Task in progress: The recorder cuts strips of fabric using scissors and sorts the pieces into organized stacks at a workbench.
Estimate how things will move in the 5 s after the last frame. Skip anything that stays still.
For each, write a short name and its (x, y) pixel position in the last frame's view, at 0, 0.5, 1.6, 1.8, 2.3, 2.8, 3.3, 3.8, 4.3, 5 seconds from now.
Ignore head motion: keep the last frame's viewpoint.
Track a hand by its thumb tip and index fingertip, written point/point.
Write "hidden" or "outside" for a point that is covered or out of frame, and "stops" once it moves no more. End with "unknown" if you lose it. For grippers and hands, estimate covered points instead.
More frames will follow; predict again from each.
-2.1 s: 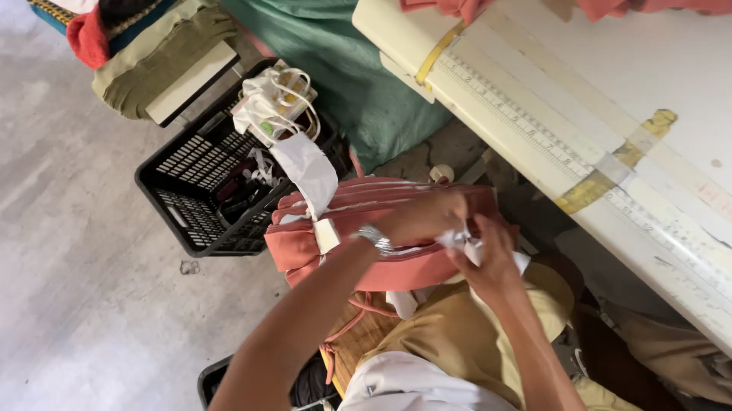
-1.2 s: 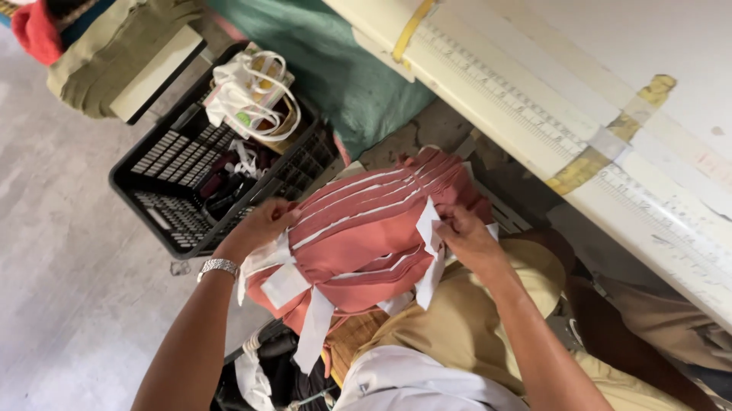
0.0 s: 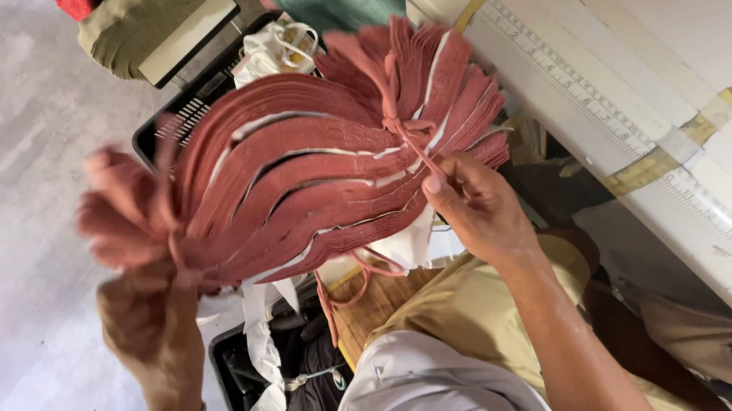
large bundle of pink fabric strips: (303, 177) (382, 235) (381, 237) (392, 244) (436, 253) (448, 271) (386, 255) (361, 259) stops
pink fabric tie string: (417, 148) (470, 245) (459, 248) (451, 264) (452, 269) (454, 287) (440, 251) (465, 266) (480, 300) (497, 304)
pink fabric tie string: (178, 257) (324, 297) (304, 285) (304, 285) (304, 285) (304, 285) (304, 285) (304, 285) (304, 285) (319, 282)
left hand: (187, 280)/(154, 291) (349, 333)/(339, 312) (349, 209)/(353, 198) (378, 235)/(385, 224) (412, 257)/(433, 256) (430, 279)/(454, 256) (530, 410)/outside (436, 213)/(440, 204) (313, 201)/(314, 193) (318, 290)/(302, 318)
right hand: (428, 185)/(439, 201) (447, 254)/(448, 248) (446, 249)/(443, 238) (435, 268)/(433, 249) (431, 272)/(429, 251) (442, 277)/(428, 265) (428, 270)/(429, 266) (481, 299)/(472, 293) (535, 356)/(521, 347) (562, 328)/(567, 308)

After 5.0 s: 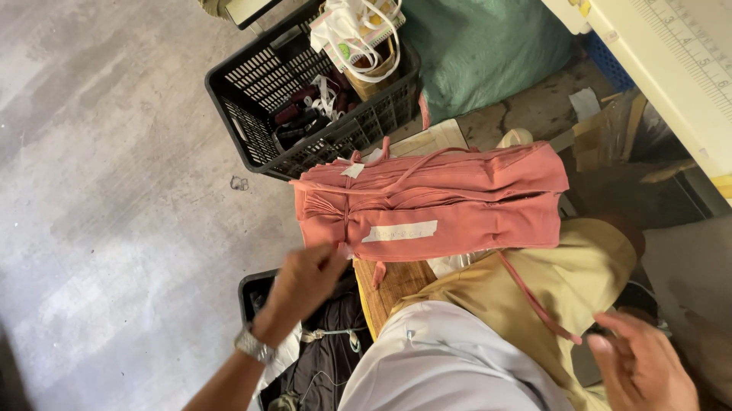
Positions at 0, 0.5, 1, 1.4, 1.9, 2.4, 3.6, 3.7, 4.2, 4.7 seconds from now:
large bundle of pink fabric strips: (430, 205) (430, 205) (429, 203) (430, 203) (427, 206) (434, 207) (414, 211) (415, 209) (414, 212) (423, 211)
white tape label: (400, 232) (400, 232) (400, 232) (400, 232) (400, 232) (400, 232) (413, 234) (416, 231) (429, 231) (379, 198)
pink fabric tie string: (345, 245) (345, 255) (346, 249) (353, 262) (356, 273) (359, 279) (341, 233) stops
left hand: (344, 252)/(323, 276) (365, 266)/(371, 264) (378, 265)/(388, 269) (358, 292)/(368, 302) (357, 305)/(336, 315) (352, 307)/(343, 313) (418, 252)/(418, 240) (419, 247)/(418, 239) (408, 242)/(413, 240) (329, 187)/(336, 191)
right hand: (592, 345)/(602, 326) (454, 279)/(453, 262) (391, 258)/(382, 219) (394, 251)/(383, 207) (393, 265)/(378, 216) (391, 264)/(392, 229) (430, 264)/(429, 244) (432, 268)/(426, 244) (426, 274)/(421, 247) (420, 276)/(421, 247)

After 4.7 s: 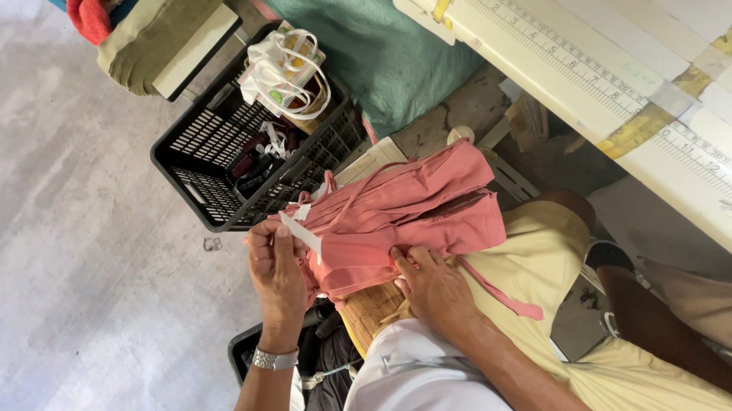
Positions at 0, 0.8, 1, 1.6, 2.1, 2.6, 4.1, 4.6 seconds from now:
white tape label: (302, 234) (384, 244) (467, 250) (494, 286) (496, 280) (485, 283) (497, 253) (497, 253)
pink fabric tie string: (495, 291) (474, 275) (485, 288) (503, 303) (471, 271) hidden (513, 277) (513, 277)
left hand: (279, 227)/(287, 229) (368, 266)/(368, 251) (451, 268)/(455, 257) (468, 293)/(472, 294) (472, 308)/(481, 298) (476, 278)/(481, 256) (382, 266)/(395, 251) (283, 265)/(283, 262)
right hand: (399, 282)/(393, 255) (475, 263)/(470, 252) (499, 319)/(510, 287) (512, 317)/(511, 296) (502, 299)/(508, 278) (507, 274)/(503, 272) (611, 255)/(619, 237) (417, 262)/(412, 244)

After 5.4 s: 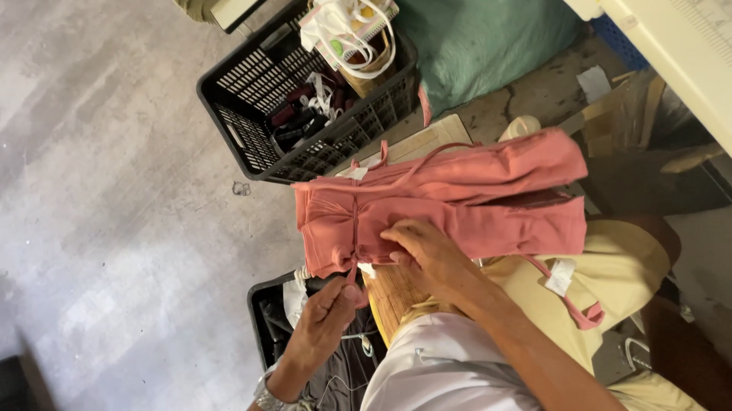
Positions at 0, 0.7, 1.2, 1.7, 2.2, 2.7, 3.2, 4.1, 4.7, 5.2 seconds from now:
large bundle of pink fabric strips: (439, 205) (441, 217) (441, 212) (440, 221) (442, 227) stops
pink fabric tie string: (352, 274) (375, 289) (376, 290) (368, 281) (391, 277) (367, 272) (359, 274) (373, 262) (369, 268) (356, 280)
left hand: (352, 291)/(362, 306) (380, 314)/(383, 307) (382, 316)/(388, 307) (376, 312)/(371, 334) (386, 313)/(377, 280) (380, 303)/(384, 301) (341, 284)/(350, 294) (366, 275)/(370, 264) (360, 271)/(363, 259) (337, 282)/(339, 273)
right hand: (402, 260)/(386, 234) (395, 299)/(398, 299) (407, 315)/(408, 318) (393, 275)/(383, 270) (392, 238)/(381, 239) (396, 300)/(370, 284) (368, 292)/(366, 306) (376, 267)/(366, 275) (375, 279)/(370, 273) (361, 290)/(359, 293)

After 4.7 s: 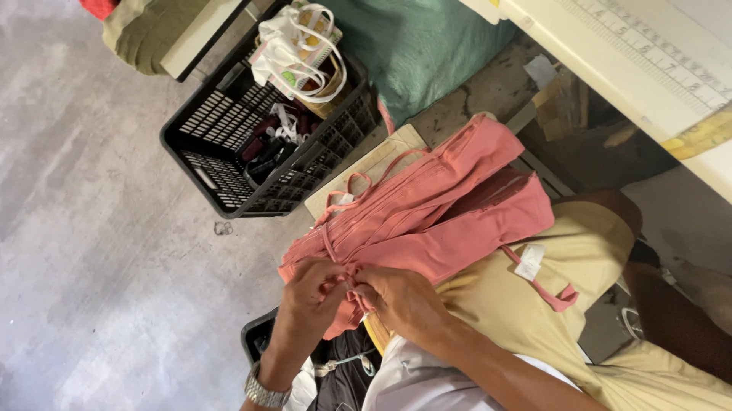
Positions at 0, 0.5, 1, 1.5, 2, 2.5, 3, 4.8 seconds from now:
large bundle of pink fabric strips: (416, 220) (416, 220) (416, 220) (430, 233) (428, 230) (413, 227) (418, 233) (412, 220)
pink fabric tie string: (349, 282) (342, 295) (352, 300) hidden hidden hidden hidden hidden
small stack of pink fabric strips: hidden hidden hidden hidden hidden (508, 199) (514, 206) outside
left hand: (346, 286)/(346, 274) (328, 300)/(329, 292) (467, 273)/(469, 248) (509, 220)/(515, 190) (514, 214)/(521, 190) (499, 230)/(518, 184) (503, 212)/(515, 187) (485, 328)/(493, 290)
right hand: (361, 291)/(357, 286) (352, 304)/(350, 307) (588, 287)/(583, 277) (598, 290)/(586, 277) (541, 235)/(525, 218) (530, 227)/(527, 196) (543, 243)/(534, 218) outside

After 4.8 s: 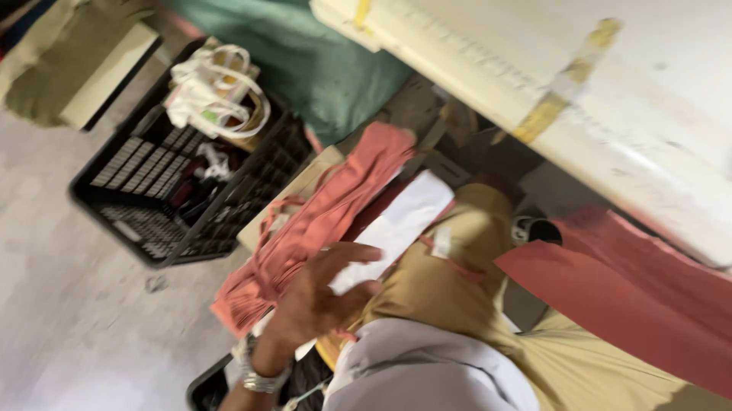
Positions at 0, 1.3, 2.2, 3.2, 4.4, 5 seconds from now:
small stack of pink fabric strips: (629, 297) (696, 350) (619, 322) (601, 325) (597, 319) (593, 312)
left hand: (379, 292)/(379, 257) (663, 357)/outside (656, 343)/(660, 310) (624, 318)/(636, 302) (622, 323)/(627, 313) (618, 344)/(626, 306)
right hand: outside/(566, 374) (628, 336)/(655, 307) (583, 334)/(605, 303) (573, 338)/(591, 306) (570, 339)/(587, 312) (565, 336)/(581, 309)

